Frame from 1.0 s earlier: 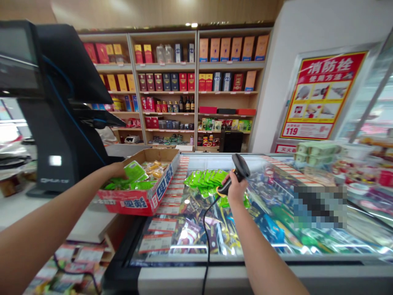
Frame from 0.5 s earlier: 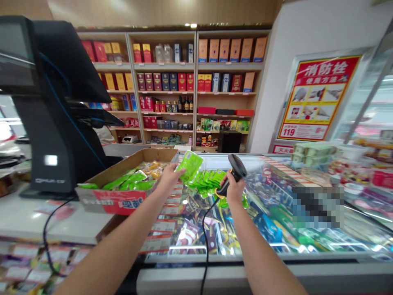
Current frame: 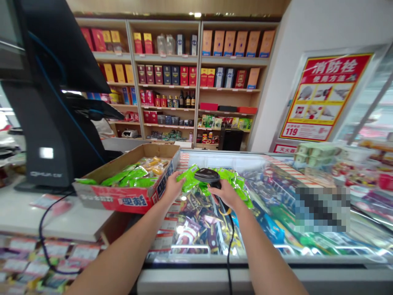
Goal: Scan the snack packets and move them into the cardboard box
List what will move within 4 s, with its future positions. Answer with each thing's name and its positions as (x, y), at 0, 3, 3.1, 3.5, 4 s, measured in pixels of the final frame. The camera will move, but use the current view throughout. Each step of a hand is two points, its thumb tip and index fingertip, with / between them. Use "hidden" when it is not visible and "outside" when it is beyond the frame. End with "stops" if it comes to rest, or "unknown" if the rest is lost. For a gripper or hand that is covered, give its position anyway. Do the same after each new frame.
black handheld barcode scanner: (213, 184) (231, 173) (230, 173) (224, 175) (219, 184)
green snack packet: (190, 178) (203, 173) (203, 173) hidden hidden
green snack packet: hidden hidden (149, 144) (200, 184) (189, 181)
right hand: (208, 189)/(211, 190) (226, 171)/(226, 172) (226, 172)/(225, 173) (218, 174)/(218, 176) (214, 186)/(218, 190)

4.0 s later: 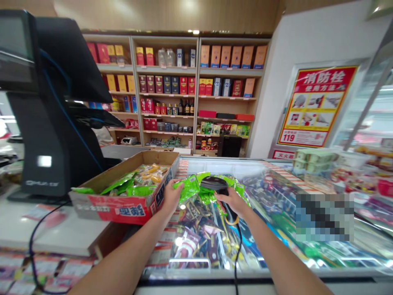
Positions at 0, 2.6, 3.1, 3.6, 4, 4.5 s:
black handheld barcode scanner: (219, 191) (241, 178) (239, 179) (236, 181) (233, 184) (225, 191)
green snack packet: (189, 188) (228, 207) (228, 207) (228, 207) (228, 207) hidden
green snack packet: hidden (129, 184) (141, 160) (188, 159) (194, 176) (192, 179)
right hand: (214, 193)/(217, 197) (236, 179)/(234, 179) (233, 181)/(232, 180) (230, 183)/(229, 182) (228, 186)/(227, 185) (219, 191)/(218, 192)

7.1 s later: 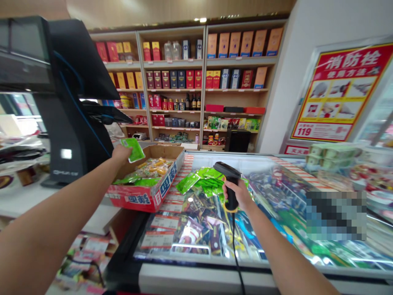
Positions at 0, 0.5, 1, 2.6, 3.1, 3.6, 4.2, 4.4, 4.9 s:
black handheld barcode scanner: (230, 181) (231, 181) (226, 185) (227, 184) (227, 185) (226, 184) (225, 187) (220, 189) (221, 189)
green snack packet: (133, 150) (192, 161) (195, 178) (195, 200) stops
green snack packet: hidden hidden hidden (120, 181) (130, 174) (152, 176) (180, 178) (186, 184) (188, 185)
left hand: (137, 149)/(133, 149) (194, 168)/(188, 162) (194, 185)/(191, 180) (126, 183)/(134, 176) (132, 171)/(129, 169) unknown
right hand: (224, 181)/(223, 182) (224, 181)/(224, 181) (219, 188)/(220, 189) (219, 185)/(220, 187) (219, 186)/(221, 188) (220, 186)/(220, 187) (218, 190)/(218, 190) (215, 194)/(216, 195) (214, 194)/(218, 196)

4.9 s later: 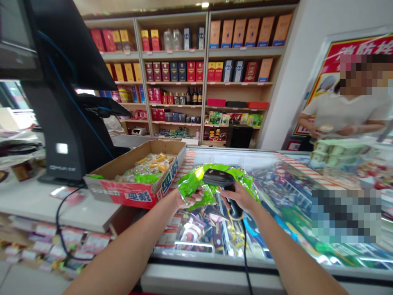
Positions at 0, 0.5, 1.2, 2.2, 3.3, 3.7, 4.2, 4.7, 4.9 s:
black handheld barcode scanner: (225, 187) (228, 184) (231, 181) (231, 182) stops
green snack packet: (191, 182) (197, 188) (199, 197) stops
green snack packet: (147, 178) (147, 178) (147, 178) (197, 168) (199, 181) (198, 183) (196, 190) stops
green snack packet: (96, 176) (96, 176) (96, 176) (96, 176) (96, 176) (96, 176) (103, 173) (110, 170) (120, 147)
left hand: (199, 188)/(200, 187) (195, 179)/(193, 184) (160, 166)/(158, 164) (190, 169)/(184, 169) (194, 180)/(188, 181) (190, 182)/(192, 175) (100, 175)/(103, 173) (111, 165)/(104, 164) (117, 149)/(112, 149)
right hand: (219, 192)/(222, 194) (222, 186)/(222, 186) (223, 183)/(223, 183) (223, 183)/(223, 184) (221, 188)/(226, 194) (221, 186)/(224, 190) stops

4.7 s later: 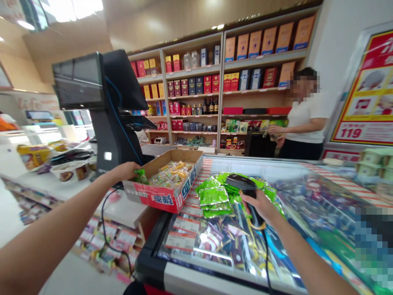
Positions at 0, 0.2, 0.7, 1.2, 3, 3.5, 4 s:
green snack packet: (141, 175) (149, 155) (223, 183) (215, 189) (211, 189) stops
small clear yellow snack packet: hidden hidden hidden hidden hidden (161, 181) (165, 171)
left hand: (141, 170)/(136, 169) (147, 156)/(143, 157) (209, 186)/(214, 192) (203, 189)/(209, 195) (173, 198)/(180, 194) (159, 185)/(161, 179) (165, 175)/(163, 173)

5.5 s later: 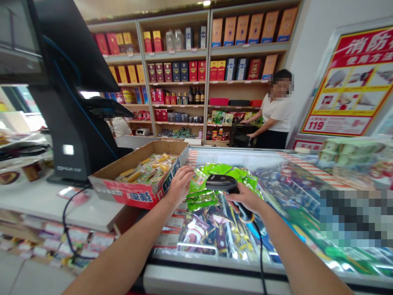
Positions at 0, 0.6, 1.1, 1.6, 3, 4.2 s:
black handheld barcode scanner: (230, 191) (238, 180) (237, 182) (235, 182) (228, 191) (251, 173)
small clear yellow snack packet: hidden hidden hidden (140, 174) (197, 179) hidden
left hand: (188, 176)/(197, 176) (218, 210)/(222, 196) (194, 185)/(203, 178) (144, 172)/(142, 168) (190, 178)/(197, 179) (182, 158)/(188, 158)
right hand: (223, 196)/(230, 201) (229, 180)/(230, 184) (227, 183)/(230, 186) (225, 182)/(229, 188) (221, 196)/(229, 202) (245, 169)/(246, 172)

